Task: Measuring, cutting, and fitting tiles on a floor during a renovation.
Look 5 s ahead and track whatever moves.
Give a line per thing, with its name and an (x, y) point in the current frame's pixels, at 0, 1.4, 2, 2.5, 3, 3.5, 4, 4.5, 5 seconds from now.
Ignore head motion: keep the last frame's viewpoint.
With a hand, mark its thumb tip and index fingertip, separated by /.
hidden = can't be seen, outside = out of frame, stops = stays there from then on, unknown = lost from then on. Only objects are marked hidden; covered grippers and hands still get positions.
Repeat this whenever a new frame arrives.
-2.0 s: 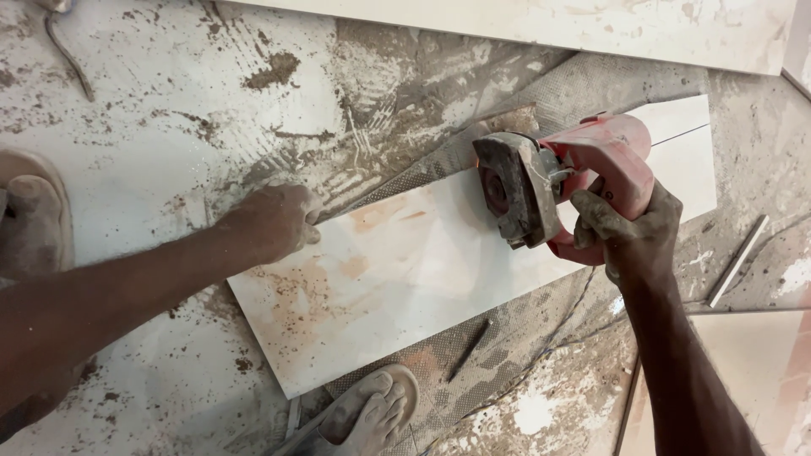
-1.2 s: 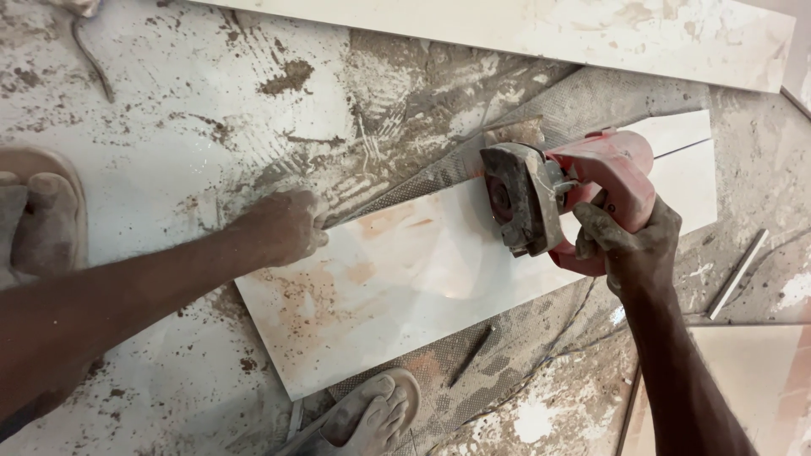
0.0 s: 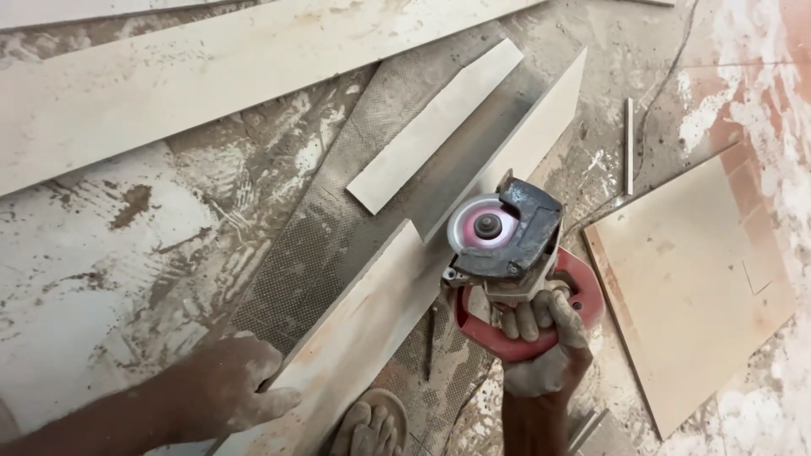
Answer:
red handheld tile cutter: (517, 260) (511, 270) (581, 304) (563, 379) (574, 373) (571, 383) (544, 296) (511, 282) (511, 282)
notched white tile: (405, 285) (419, 284) (424, 280) (419, 273) (415, 276) (438, 263) (397, 262) stops
left hand: (293, 401)/(254, 386) (307, 404)/(274, 396) (301, 384)/(283, 377) (295, 333)/(266, 310) (265, 316)/(244, 292) (274, 342)/(287, 302) (326, 349)/(346, 316) (331, 348)/(352, 319) (331, 351)/(353, 317)
right hand: (560, 299)/(556, 303) (543, 312)/(542, 315) (640, 351)/(628, 316) (617, 332)/(587, 329) (602, 320)/(594, 328) (582, 380)/(573, 339) (566, 325)/(572, 284) (534, 303)/(534, 274) (537, 301)/(538, 276)

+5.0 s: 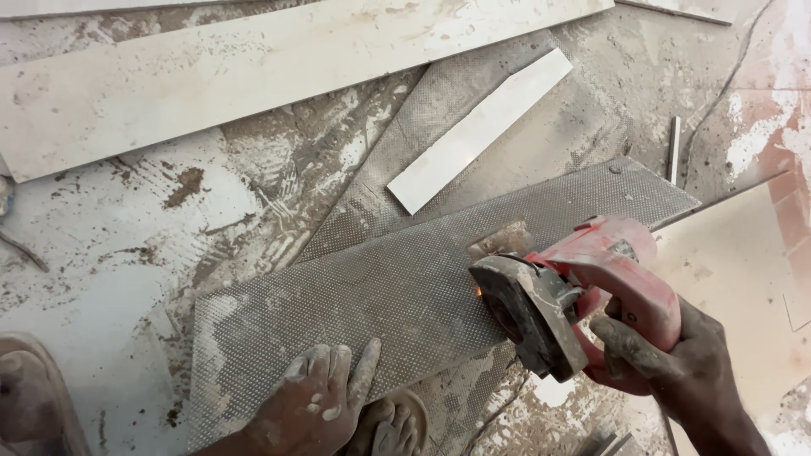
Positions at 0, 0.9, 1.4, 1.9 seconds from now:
red handheld tile cutter: (573, 299) (649, 435) (638, 364) (604, 317)
notched white tile: (428, 281) (502, 254) (508, 251) (494, 236)
left hand: (351, 390)/(375, 348) (289, 311)/(311, 272) (331, 286)/(334, 246) (323, 280)/(312, 249)
right hand: (610, 324)/(609, 290) (649, 356)/(631, 367) (630, 286)/(617, 306) (609, 258)/(625, 278)

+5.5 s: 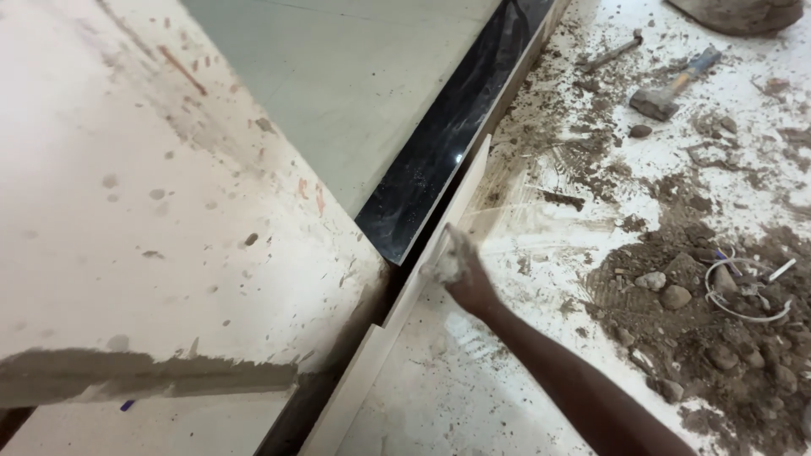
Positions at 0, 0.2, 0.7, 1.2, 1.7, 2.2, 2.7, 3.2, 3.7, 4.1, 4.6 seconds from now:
notched white tile: (399, 314) (398, 316) (388, 313) (389, 304) (385, 293) (369, 300) (325, 331) (340, 309) (328, 330) (316, 350) (319, 348)
right hand: (424, 270)/(451, 223) (418, 261)/(447, 228) (405, 266)/(435, 239) (388, 297)/(419, 262) (376, 315)/(404, 274) (370, 317)/(393, 278) (345, 332)/(380, 276) (328, 354)/(320, 321) (326, 354)/(328, 321) (323, 351)/(331, 318) (322, 368)/(331, 318)

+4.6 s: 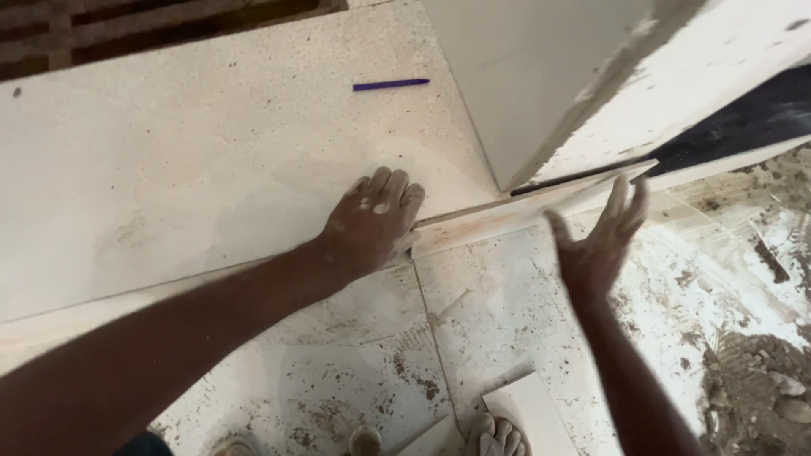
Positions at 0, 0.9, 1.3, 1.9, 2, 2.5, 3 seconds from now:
notched white tile: (621, 187) (608, 183) (608, 180) (591, 172) (594, 173) (616, 175) (603, 180)
left hand: (412, 236)/(408, 192) (403, 246)/(420, 219) (389, 233)/(399, 188) (402, 212)/(418, 173) (403, 207)/(418, 171) (406, 219)/(421, 188) (427, 245)/(448, 217)
right hand: (543, 211)/(614, 179) (507, 224)/(579, 206) (494, 222)/(560, 203) (495, 214)/(551, 195) (496, 214)/(552, 196) (498, 218)/(556, 204) (510, 221)/(562, 208)

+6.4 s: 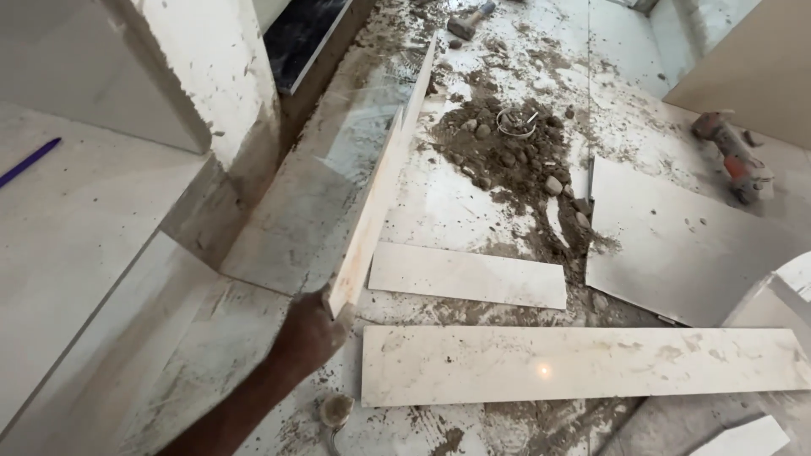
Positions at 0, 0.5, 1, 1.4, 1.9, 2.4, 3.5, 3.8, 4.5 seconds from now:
red handheld tile cutter: hidden hidden (454, 370) (431, 349) (428, 357) (431, 362) (429, 361) (428, 372) (427, 352)
notched white tile: (384, 177) (386, 203) (386, 214) (391, 216) (387, 224) (389, 225) stops
left hand: (345, 313)/(344, 295) (366, 349)/(367, 304) (361, 363)/(369, 324) (367, 377)/(372, 333) (370, 376)/(384, 350) (376, 379)/(383, 353) (378, 389)/(389, 363) (375, 387)/(381, 361) (377, 392)/(379, 347)

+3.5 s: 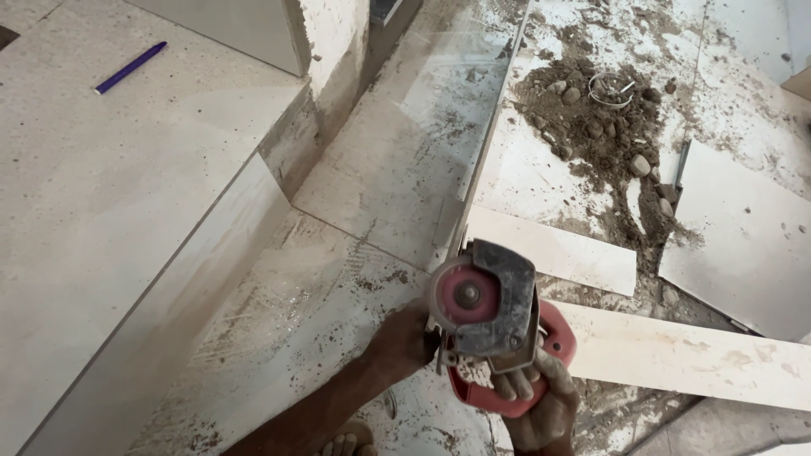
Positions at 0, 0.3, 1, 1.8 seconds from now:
red handheld tile cutter: (498, 320) (495, 331) (497, 312) (538, 162)
left hand: (442, 339)/(455, 316) (437, 336)/(446, 313) (439, 341)/(444, 298) (435, 337)/(445, 292)
right hand: (544, 355)/(539, 360) (543, 364)/(537, 375) (547, 344)/(542, 360) (575, 183)/(573, 193)

